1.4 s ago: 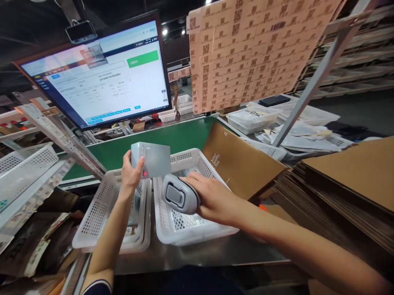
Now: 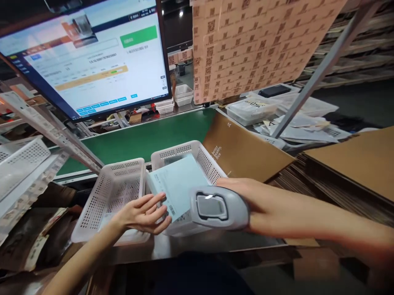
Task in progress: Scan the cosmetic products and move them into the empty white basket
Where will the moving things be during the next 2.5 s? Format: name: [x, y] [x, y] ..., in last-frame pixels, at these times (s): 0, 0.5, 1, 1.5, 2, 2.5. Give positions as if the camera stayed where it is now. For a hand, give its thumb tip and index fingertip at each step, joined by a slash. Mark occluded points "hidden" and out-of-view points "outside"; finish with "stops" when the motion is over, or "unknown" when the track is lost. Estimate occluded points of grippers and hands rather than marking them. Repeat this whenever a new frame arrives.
grey barcode scanner: [219, 207] [209, 202] [201, 197] [184, 205] [206, 197] [182, 185]
light blue box: [177, 185] [193, 194] stops
clear plastic sample packet: hidden [128, 199] [124, 185] [129, 180] [136, 175] [144, 168]
left hand: [159, 213]/[171, 222] [121, 215]/[126, 205] [122, 181]/[122, 178] [146, 176]/[137, 169] [145, 180]/[145, 178] [147, 183]/[153, 183]

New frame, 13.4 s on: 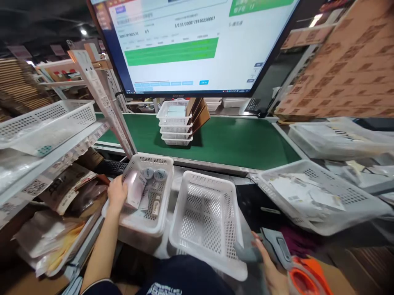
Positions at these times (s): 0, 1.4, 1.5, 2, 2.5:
grey barcode scanner: [275, 247] [213, 228] [214, 229] [214, 203] [218, 203]
small clear sachet: [154, 205] [204, 202] [214, 193] stops
left hand: [128, 183]/[127, 175] [190, 195]/[190, 193] [187, 196]/[189, 190] [195, 201]/[195, 190] [137, 180]/[125, 173]
right hand: [256, 239]/[257, 235] [223, 243]/[219, 233] [223, 244]/[220, 235] [213, 210]/[218, 209] [217, 213]/[215, 205]

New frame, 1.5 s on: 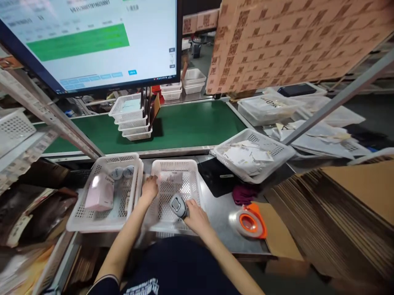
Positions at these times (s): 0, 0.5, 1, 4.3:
grey barcode scanner: [179, 206] [178, 183] [177, 182] [170, 191]
pink box: [100, 193] [100, 193] [102, 185] [168, 173]
small round blue jar: [128, 172] [128, 172] [128, 172] [145, 172]
left hand: [154, 184]/[157, 178] [162, 187]/[163, 177] [101, 183]/[87, 180] [135, 165]/[144, 167]
right hand: [186, 215]/[184, 209] [178, 190]/[183, 187] [176, 191]/[176, 185] [172, 200]/[169, 190]

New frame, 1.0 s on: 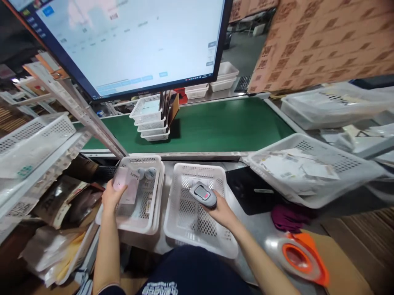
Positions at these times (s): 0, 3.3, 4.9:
grey barcode scanner: [203, 194] [194, 203] [204, 220]
pink box: [126, 185] [192, 182] [192, 182]
small round blue jar: [151, 174] [168, 177] [188, 200]
left hand: [125, 183]/[114, 179] [158, 170]/[167, 173] [187, 212]/[183, 196]
right hand: [202, 204]/[201, 196] [197, 213]/[193, 201] [206, 237]/[204, 226]

